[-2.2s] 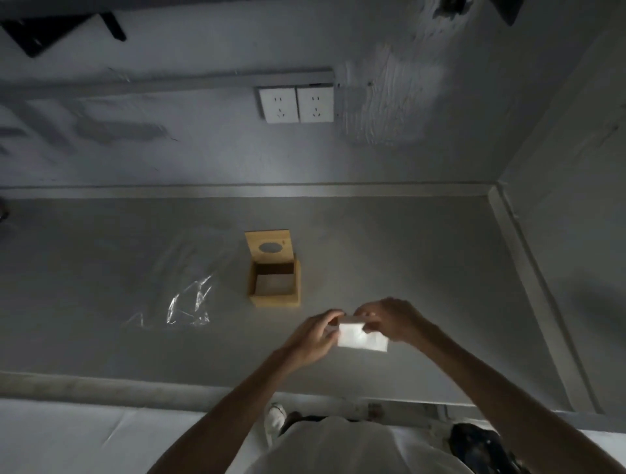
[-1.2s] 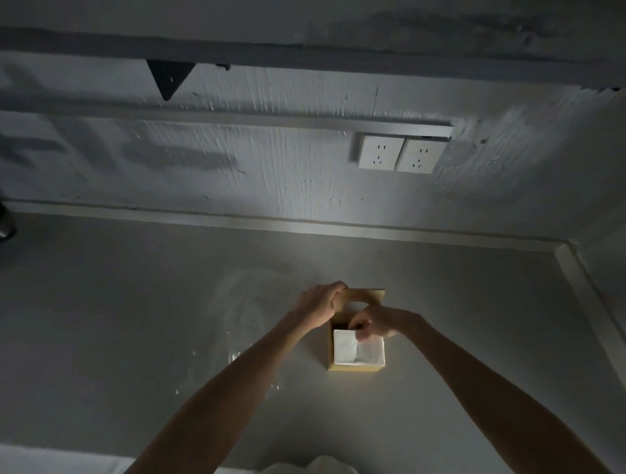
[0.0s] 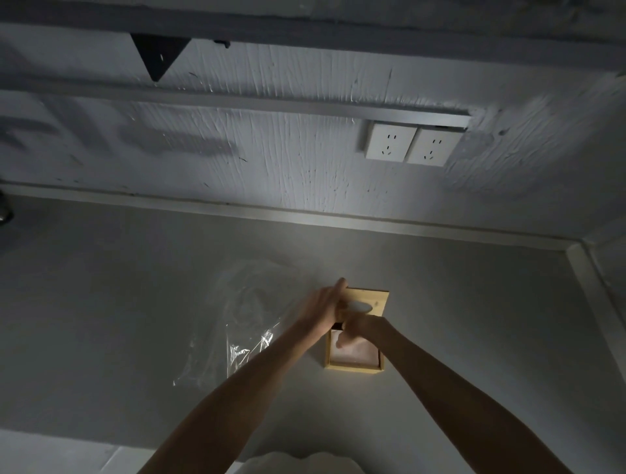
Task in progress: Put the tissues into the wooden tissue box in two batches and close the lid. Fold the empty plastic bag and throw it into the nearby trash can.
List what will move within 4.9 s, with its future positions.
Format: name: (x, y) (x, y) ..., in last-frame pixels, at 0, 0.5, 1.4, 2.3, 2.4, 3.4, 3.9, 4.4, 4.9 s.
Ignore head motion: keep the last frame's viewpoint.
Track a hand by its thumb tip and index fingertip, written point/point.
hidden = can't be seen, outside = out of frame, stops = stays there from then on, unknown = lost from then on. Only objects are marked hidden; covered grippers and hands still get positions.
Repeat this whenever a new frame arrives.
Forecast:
wooden tissue box with hinged lid: (355, 339) (356, 339) (356, 339) (359, 341) (361, 345) (380, 304) (374, 314) stops
clear plastic bag: (238, 325) (238, 325) (238, 325) (238, 325) (238, 325) (238, 325) (238, 325) (226, 323) (339, 329)
left hand: (348, 300)/(343, 293) (350, 305)/(345, 293) (336, 351)/(334, 328) (343, 296)/(336, 309) (344, 316)/(338, 314) (363, 309)/(359, 302) (286, 387)/(274, 358) (221, 423)/(232, 388) (296, 293)/(284, 268)
right hand: (336, 343)/(341, 327) (340, 334)/(337, 325) (381, 351)/(381, 330) (389, 297)/(378, 309) (390, 317)/(384, 314) (403, 311)/(402, 293) (307, 323)/(308, 325) (265, 314)/(266, 317) (401, 272)/(397, 282)

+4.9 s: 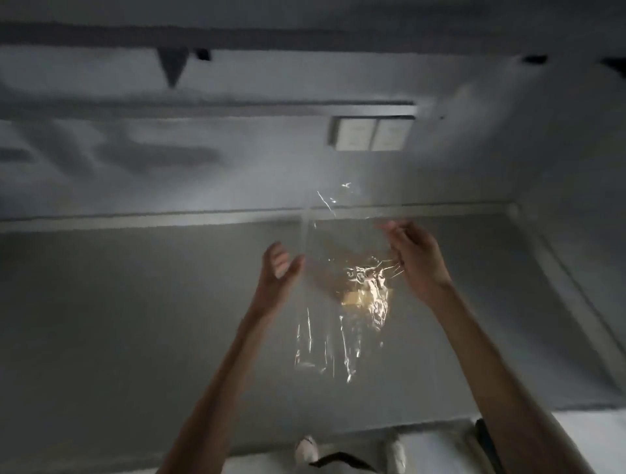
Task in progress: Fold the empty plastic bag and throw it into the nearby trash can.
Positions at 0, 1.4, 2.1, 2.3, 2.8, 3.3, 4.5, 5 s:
clear plastic bag: (342, 288) outside outside outside outside outside outside outside
left hand: (302, 263)/(286, 247) outside outside outside outside outside outside (546, 458)/(573, 473)

